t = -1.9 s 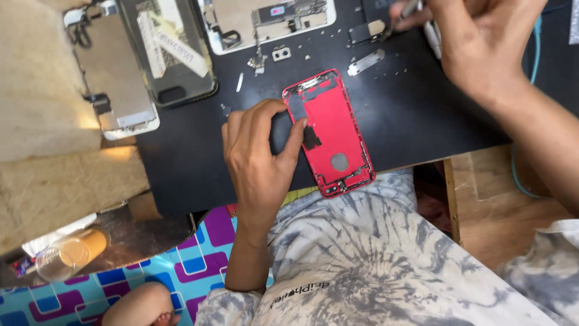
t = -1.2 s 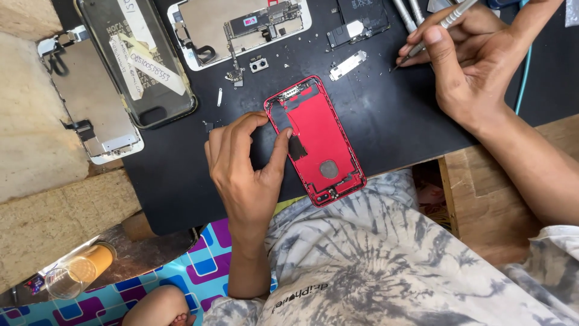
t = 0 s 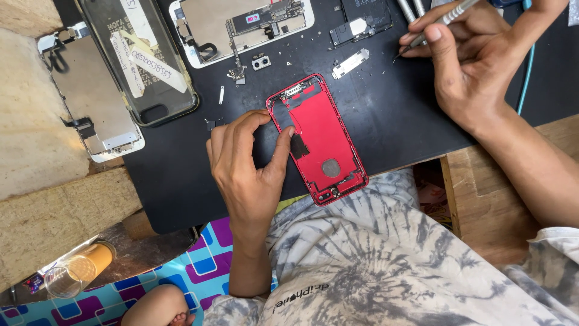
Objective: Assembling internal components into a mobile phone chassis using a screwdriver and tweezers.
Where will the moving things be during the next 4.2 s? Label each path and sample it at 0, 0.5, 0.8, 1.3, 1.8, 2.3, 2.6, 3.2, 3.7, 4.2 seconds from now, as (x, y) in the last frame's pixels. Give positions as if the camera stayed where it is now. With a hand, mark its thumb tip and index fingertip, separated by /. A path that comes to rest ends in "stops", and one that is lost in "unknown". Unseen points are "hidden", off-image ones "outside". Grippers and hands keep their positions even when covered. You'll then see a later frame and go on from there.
silver screwdriver with red cap: (445, 20) (451, 33) (453, 38) (459, 23) (463, 27) (462, 24) (461, 24) (458, 21) (456, 23) (467, 18)
right hand: (437, 23)/outside (430, 41)/(502, 8) (434, 43)/(508, 14) (453, 24)/outside (451, 27)/outside (447, 26)/outside (444, 26)/outside (441, 21)/outside (440, 22)/outside (447, 19)/(446, 18)

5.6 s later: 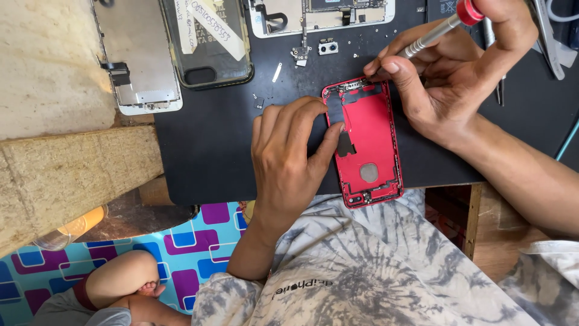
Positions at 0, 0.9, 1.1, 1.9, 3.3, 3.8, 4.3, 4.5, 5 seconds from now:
silver screwdriver with red cap: (425, 41) (407, 61) (406, 57) (402, 52) (552, 47) (546, 43) (538, 40) stops
right hand: (388, 56)/(472, 8) (377, 68)/(449, 36) (375, 67)/(448, 32) (375, 64)/(446, 23) (508, 49)/outside (508, 46)/outside (519, 40)/outside (515, 39)/outside (514, 41)/outside

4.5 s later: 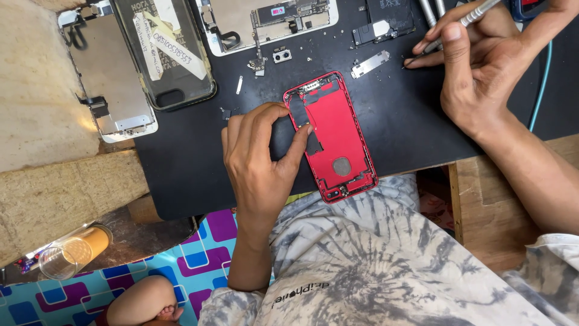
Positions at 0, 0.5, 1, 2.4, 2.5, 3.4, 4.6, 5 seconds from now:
silver screwdriver with red cap: (465, 22) (466, 21) (448, 23) (334, 56) (333, 56) (324, 63) (322, 67) (334, 52)
right hand: (451, 23)/outside (449, 25)/outside (424, 29)/(443, 19) (318, 71)/(358, 28) (316, 72)/(356, 26) (312, 76)/(336, 32) (309, 78)/(341, 38) (318, 68)/(359, 23)

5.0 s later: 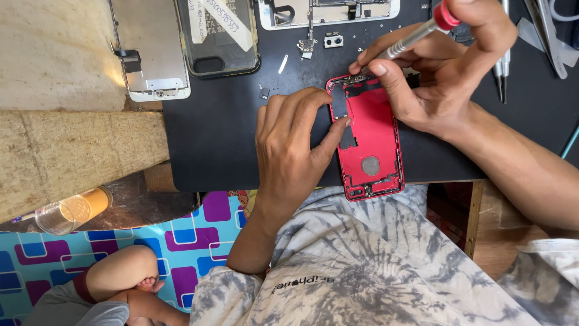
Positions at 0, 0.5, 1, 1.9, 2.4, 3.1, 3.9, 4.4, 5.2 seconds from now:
red phone chassis: (365, 136) (365, 135) (364, 135) (363, 132) (362, 132) (362, 132) (365, 132) (360, 137) (354, 149)
silver screwdriver with red cap: (404, 43) (383, 53) (380, 57) (380, 56) (377, 56) (384, 58) (433, 17) (463, 32) (499, 51)
left hand: (344, 118)/(330, 99) (343, 119)/(329, 99) (359, 119)/(337, 88) (368, 130)/(330, 84) (375, 130)/(329, 81) (385, 130)/(327, 81) (383, 138)/(333, 84) (415, 133)/(327, 52) (365, 167)/(362, 84)
right hand: (375, 59)/(452, 15) (357, 68)/(425, 26) (354, 74)/(419, 33) (354, 69)/(426, 32) (354, 68)/(420, 30) (364, 66)/(433, 35) (427, 14)/outside unknown

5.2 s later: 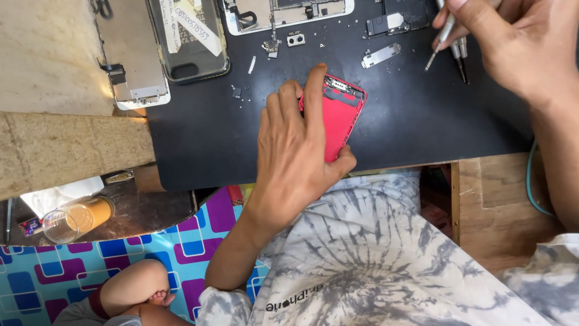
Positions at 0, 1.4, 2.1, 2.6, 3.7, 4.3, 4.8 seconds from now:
red phone chassis: (327, 129) (314, 103) (311, 97) (310, 105) (308, 109) stops
silver screwdriver with red cap: (448, 25) hidden hidden hidden (430, 19) stops
small metal vibration motor: (381, 55) (381, 40) (379, 45) (365, 61) (358, 107) (357, 109) (363, 106)
left hand: (342, 147)/(322, 67) (339, 135)/(320, 67) (328, 91)/(325, 66) (361, 72)/(358, 53) (350, 123)/(346, 121) (352, 129)/(348, 122) (354, 131)/(347, 124)
right hand: outside (406, 35)/(398, 25) (401, 33)/(406, 27) (385, 60)/(381, 47) (368, 91)/(357, 88) (367, 93)/(357, 88) (375, 87)/(365, 89)

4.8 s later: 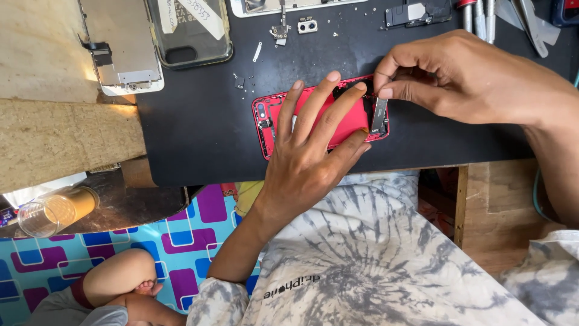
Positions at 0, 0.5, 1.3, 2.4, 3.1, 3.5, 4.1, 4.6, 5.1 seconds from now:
red phone chassis: (321, 117) (321, 118) (321, 116) (322, 117) (323, 116) (322, 117) (321, 115) (336, 108) (339, 109)
left hand: (367, 140)/(361, 133) (367, 141)/(364, 134) (368, 138)/(362, 134) (372, 137)/(358, 113) (376, 137)/(367, 114) (374, 138)/(366, 116) (370, 142)/(365, 113) (363, 140)/(353, 108) (337, 117)/(352, 98)
right hand: (394, 94)/(384, 94) (389, 102)/(378, 98) (392, 108)/(383, 92) (396, 137)/(389, 118) (398, 137)/(395, 128) (394, 137)/(391, 125) (406, 127)/(410, 109) (457, 47)/(459, 33) (423, 88)/(416, 72)

